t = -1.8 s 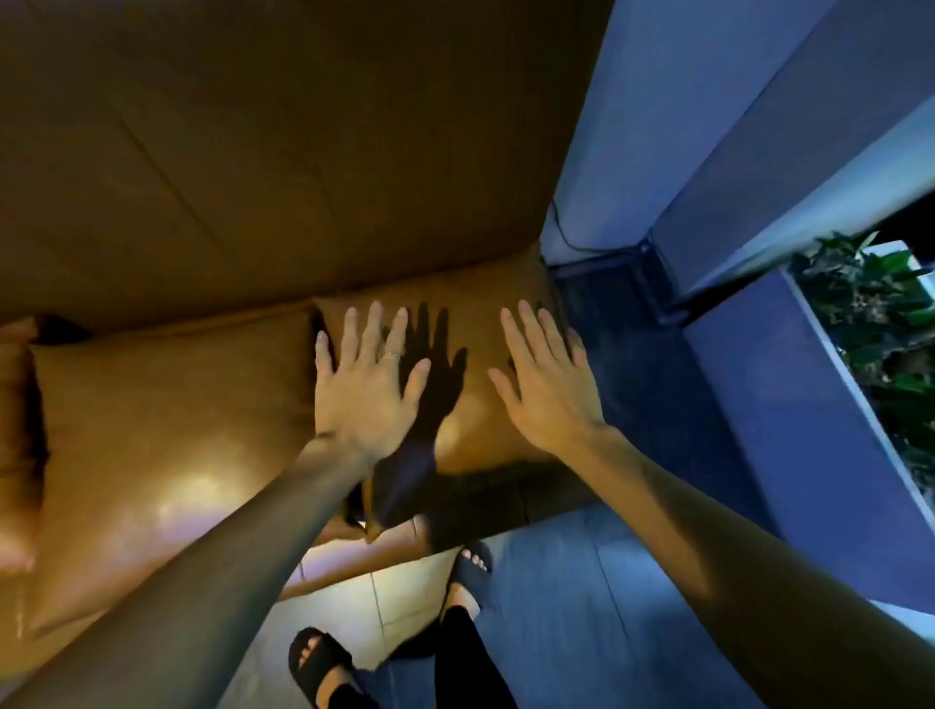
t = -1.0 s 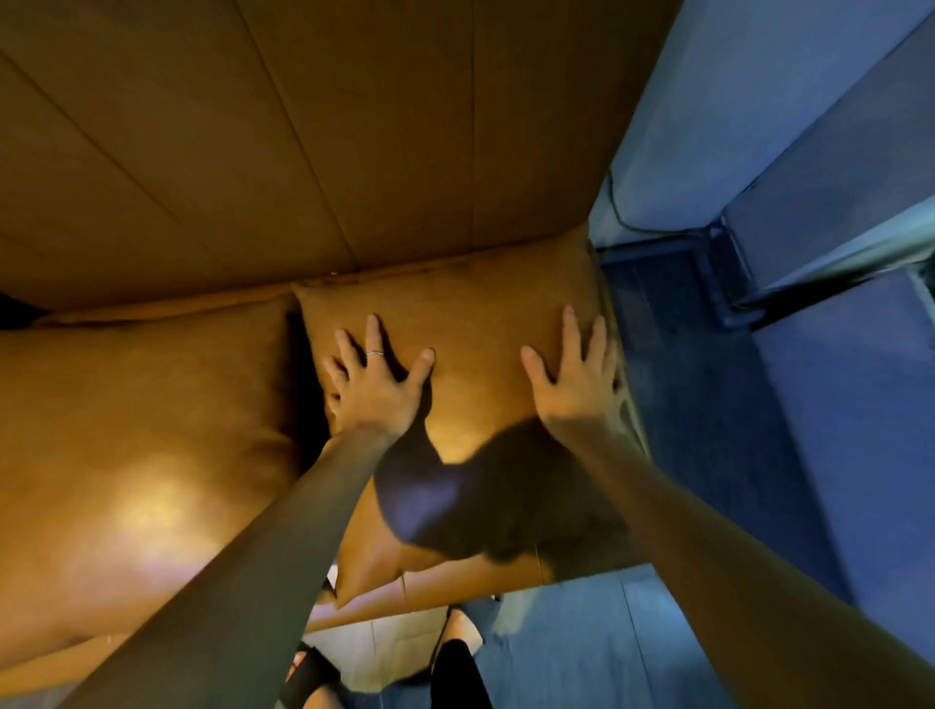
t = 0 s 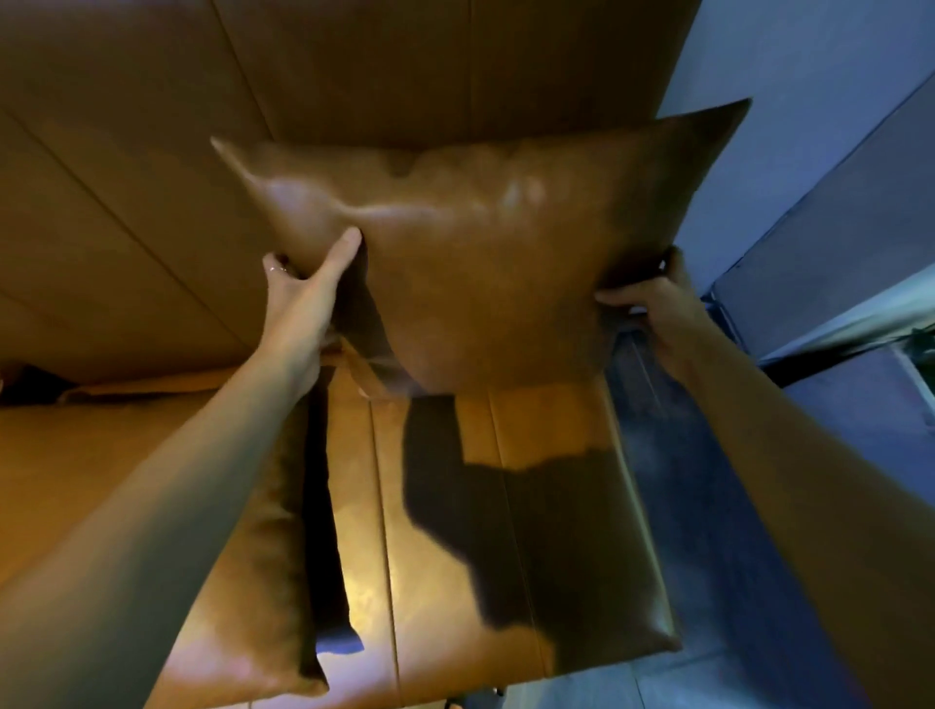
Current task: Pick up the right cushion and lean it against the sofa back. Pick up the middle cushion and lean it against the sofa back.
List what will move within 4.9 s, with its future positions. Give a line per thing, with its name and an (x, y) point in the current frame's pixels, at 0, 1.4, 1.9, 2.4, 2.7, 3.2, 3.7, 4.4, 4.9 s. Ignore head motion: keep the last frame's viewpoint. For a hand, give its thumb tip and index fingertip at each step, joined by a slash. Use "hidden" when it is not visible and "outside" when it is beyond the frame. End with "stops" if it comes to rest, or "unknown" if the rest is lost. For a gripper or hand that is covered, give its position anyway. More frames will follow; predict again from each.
brown leather cushion: (482, 263) (482, 274) (439, 284) stops
brown leather cushion: (197, 556) (197, 556) (197, 556) (154, 556) (129, 516) (95, 325) (88, 334) (107, 336) (152, 330)
left hand: (352, 231)/(289, 245) (226, 307)/(222, 309) (55, 460)/(54, 470) outside/(18, 483) outside outside outside outside outside
right hand: (587, 296)/(630, 242) (366, 331)/(408, 256) (157, 500)/(210, 446) (190, 463)/(287, 451) (177, 438)/(277, 415) (126, 339)/(250, 280) (109, 292)/(232, 270) (105, 289)/(206, 242) outside

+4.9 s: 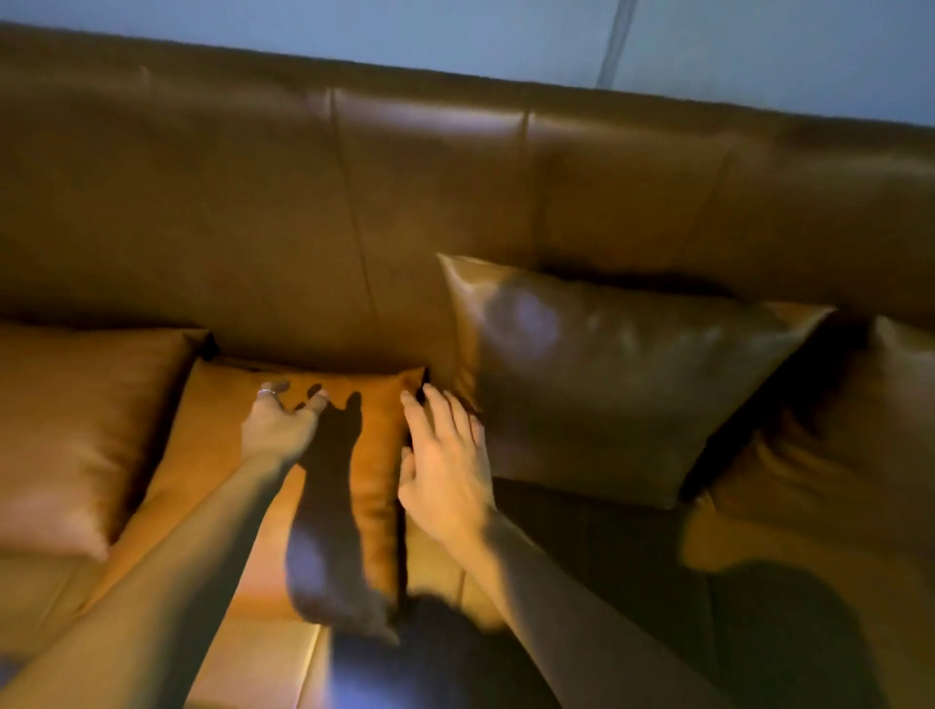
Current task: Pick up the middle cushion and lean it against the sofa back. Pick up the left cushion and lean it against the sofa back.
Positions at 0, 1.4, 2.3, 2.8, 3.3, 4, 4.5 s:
brown leather cushion: (270, 490) (301, 335) (310, 345) (335, 340) stops
brown leather cushion: (80, 431) (80, 431) (80, 431) (80, 431) (80, 431) (40, 443) (24, 308)
left hand: (318, 387)/(286, 384) (172, 268)/(153, 279) (165, 294)/(140, 309) unknown
right hand: (403, 458)/(402, 395) (310, 360)/(397, 326) (323, 363)/(402, 348) (116, 414)/(197, 363) (22, 451)/(103, 424) (38, 375)/(142, 384) (39, 341)/(108, 316)

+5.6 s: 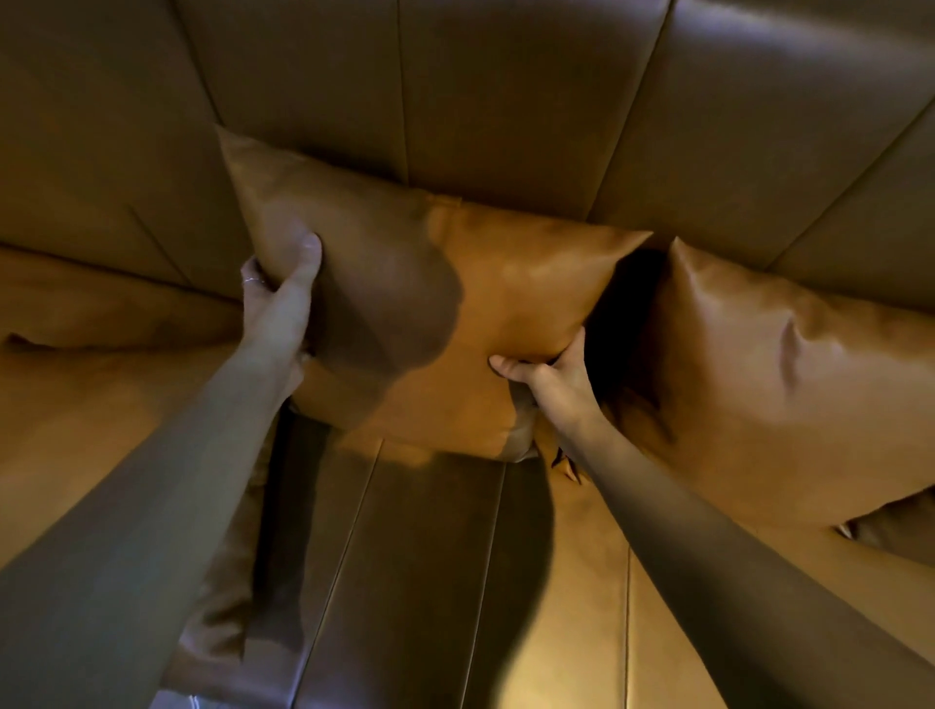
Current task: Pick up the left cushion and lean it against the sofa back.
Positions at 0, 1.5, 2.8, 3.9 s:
brown leather cushion: (102, 439) (156, 487) (49, 237) (14, 225)
left hand: (316, 236)/(270, 246) (19, 400)/outside outside outside/(18, 265)
right hand: (485, 354)/(551, 310) (157, 416)/(268, 409) (116, 254)/(195, 219) (106, 254)/(152, 268)

